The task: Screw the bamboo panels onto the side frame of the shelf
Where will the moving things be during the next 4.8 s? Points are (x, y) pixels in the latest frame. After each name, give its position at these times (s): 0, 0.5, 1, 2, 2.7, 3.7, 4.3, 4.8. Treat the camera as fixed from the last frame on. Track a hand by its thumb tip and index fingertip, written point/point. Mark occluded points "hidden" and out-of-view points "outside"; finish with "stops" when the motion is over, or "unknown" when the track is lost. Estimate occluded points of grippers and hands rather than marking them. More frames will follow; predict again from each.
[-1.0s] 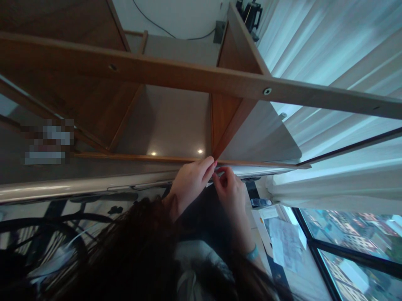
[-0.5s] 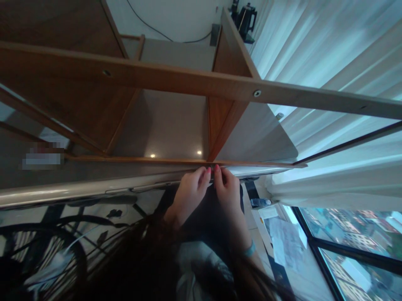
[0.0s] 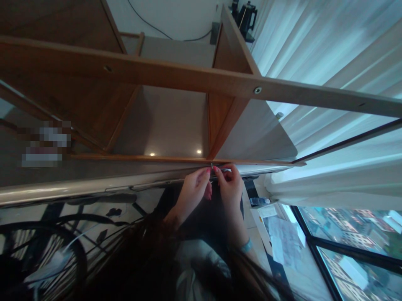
left hand: (211, 172)/(215, 173) (212, 168)/(219, 171) (213, 168)/(219, 173) (214, 168)/(219, 172) (215, 171)/(214, 181) (210, 163)/(205, 172) (208, 164)/(201, 174) (211, 168)/(215, 173)
right hand: (215, 169)/(220, 171) (215, 171)/(218, 178) (217, 178)/(218, 175) (215, 178)/(214, 179) (209, 175)/(205, 182) (213, 171)/(215, 172) (218, 167)/(219, 171) (215, 171)/(219, 175)

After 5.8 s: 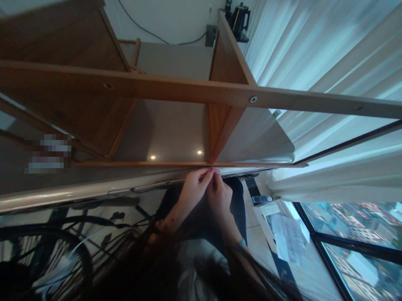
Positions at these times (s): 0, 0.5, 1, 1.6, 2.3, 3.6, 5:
left hand: (214, 171)/(218, 172) (199, 173)/(197, 178) (211, 170)/(206, 178) (206, 174)/(204, 184) (215, 172)/(217, 177) (201, 174)/(200, 176) (210, 171)/(210, 179)
right hand: (210, 179)/(209, 178) (205, 172)/(203, 184) (211, 176)/(213, 180) (219, 169)/(211, 180) (218, 175)/(224, 178) (208, 172)/(206, 187) (220, 171)/(226, 169)

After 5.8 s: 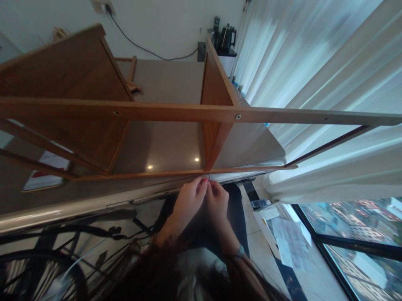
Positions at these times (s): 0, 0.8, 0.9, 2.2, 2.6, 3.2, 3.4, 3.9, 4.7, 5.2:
left hand: (206, 182)/(209, 183) (200, 176)/(198, 183) (204, 175)/(201, 183) (211, 179)/(214, 180) (209, 180)/(212, 179) (200, 179)/(200, 185) (198, 178)/(195, 187) (208, 173)/(201, 180) (208, 183)/(205, 190) (209, 180)/(211, 180)
right hand: (207, 183)/(204, 187) (208, 179)/(206, 186) (208, 182)/(210, 185) (214, 181)/(216, 181) (213, 181)/(212, 182) (209, 179)/(205, 188) (210, 178)/(206, 190) (207, 182)/(210, 185) (215, 177)/(221, 175) (214, 180)/(216, 186)

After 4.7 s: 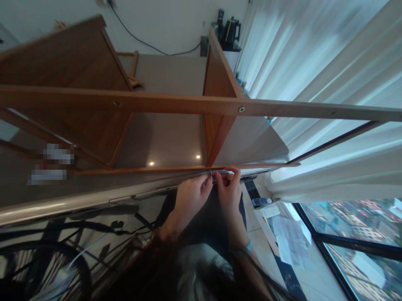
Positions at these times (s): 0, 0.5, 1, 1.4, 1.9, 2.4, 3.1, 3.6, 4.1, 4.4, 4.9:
left hand: (210, 179)/(207, 186) (211, 176)/(212, 176) (212, 174)/(214, 178) (213, 174)/(214, 178) (210, 175)/(210, 174) (195, 178)/(195, 178) (214, 169)/(209, 175) (204, 178)/(203, 181) (213, 174)/(215, 178) (212, 172)/(216, 175) (213, 171)/(216, 178)
right hand: (217, 173)/(222, 171) (215, 177)/(217, 183) (217, 181)/(218, 176) (212, 181)/(212, 183) (205, 180)/(200, 181) (205, 175)/(205, 189) (213, 175)/(213, 179) (216, 172)/(212, 183) (214, 174)/(221, 176) (213, 176)/(216, 183) (216, 180)/(219, 176)

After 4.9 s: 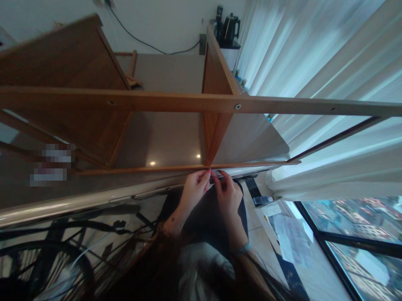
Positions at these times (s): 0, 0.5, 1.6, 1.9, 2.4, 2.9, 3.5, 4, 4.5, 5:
left hand: (213, 170)/(216, 178) (213, 170)/(217, 176) (200, 174)/(196, 184) (208, 169)/(203, 178) (206, 173)/(206, 183) (213, 172)/(214, 176) (212, 172)/(213, 176) (210, 171)/(212, 174) (198, 168)/(198, 162) (205, 170)/(204, 167)
right hand: (216, 179)/(219, 176) (213, 180)/(213, 182) (205, 177)/(205, 183) (209, 177)/(212, 181) (214, 173)/(211, 183) (214, 174)/(211, 185) (215, 178)/(215, 175) (213, 179)/(211, 179) (210, 179)/(209, 180) (208, 180)/(206, 181)

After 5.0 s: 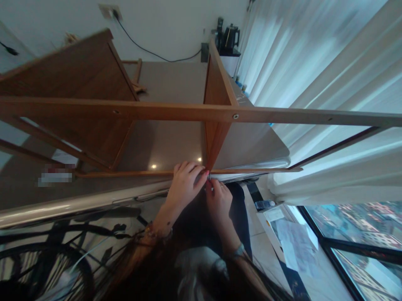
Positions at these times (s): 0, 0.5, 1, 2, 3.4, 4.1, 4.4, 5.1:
left hand: (206, 173)/(205, 170) (211, 166)/(209, 166) (219, 165)/(205, 155) (217, 161)/(205, 158) (220, 162)/(205, 159) stops
right hand: (209, 183)/(207, 184) (208, 180)/(204, 188) (208, 180)/(204, 190) (206, 178)/(212, 178) (212, 177)/(220, 168) (209, 178)/(213, 185) (209, 178)/(211, 181) (212, 176)/(204, 185)

